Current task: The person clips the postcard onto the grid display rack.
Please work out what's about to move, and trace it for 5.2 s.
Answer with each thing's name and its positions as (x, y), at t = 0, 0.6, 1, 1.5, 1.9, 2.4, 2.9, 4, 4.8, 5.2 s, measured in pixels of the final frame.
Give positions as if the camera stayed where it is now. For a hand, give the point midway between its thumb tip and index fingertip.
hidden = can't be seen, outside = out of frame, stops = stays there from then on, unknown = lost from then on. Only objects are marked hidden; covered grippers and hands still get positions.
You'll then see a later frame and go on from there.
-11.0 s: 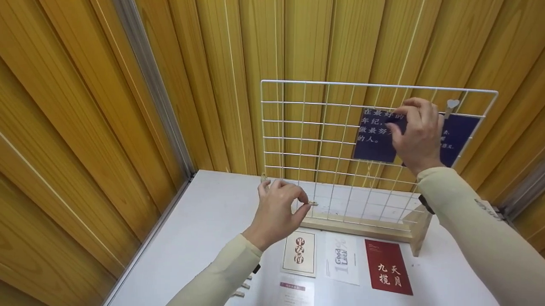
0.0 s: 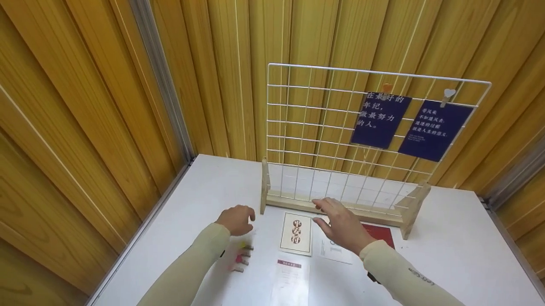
wooden clip with yellow heart: (246, 247) (246, 247) (246, 247) (246, 247) (247, 248) (248, 250) (249, 251) (246, 258) (253, 247) (253, 246)

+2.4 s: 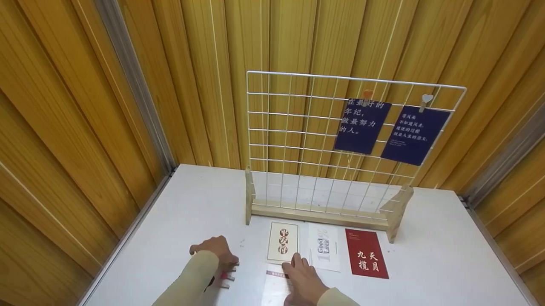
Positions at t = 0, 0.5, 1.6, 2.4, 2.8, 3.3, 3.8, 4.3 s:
right hand: (287, 292) (287, 290) (286, 289) (286, 288) (290, 278) (287, 269) (289, 263) (285, 271)

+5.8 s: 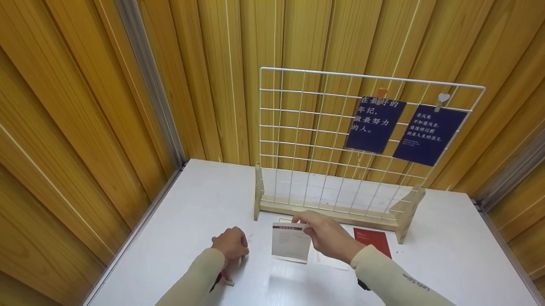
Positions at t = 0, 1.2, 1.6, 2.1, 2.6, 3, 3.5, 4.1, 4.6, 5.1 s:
white postcard with red header stripe: (291, 242) (302, 177) (305, 160) (310, 140) (311, 125) (310, 122) stops
wooden clip with yellow heart: (245, 255) (246, 242) (245, 238) (246, 235) (247, 229) (247, 228) (252, 215) (267, 170) (278, 154) (285, 122)
left hand: (251, 254) (251, 241) (251, 237) (252, 236) (254, 229) (255, 227) (259, 217) (276, 173) (288, 153) (296, 115)
right hand: (304, 230) (317, 165) (320, 149) (325, 131) (328, 114) (327, 106) (328, 103) stops

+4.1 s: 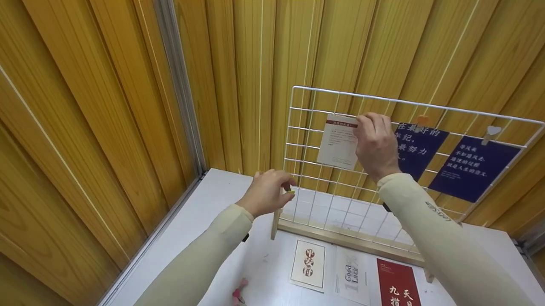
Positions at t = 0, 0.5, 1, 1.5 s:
wooden clip with yellow heart: (290, 191) (304, 176) (315, 143) (334, 114)
left hand: (300, 195) (315, 176) (327, 138) (342, 118)

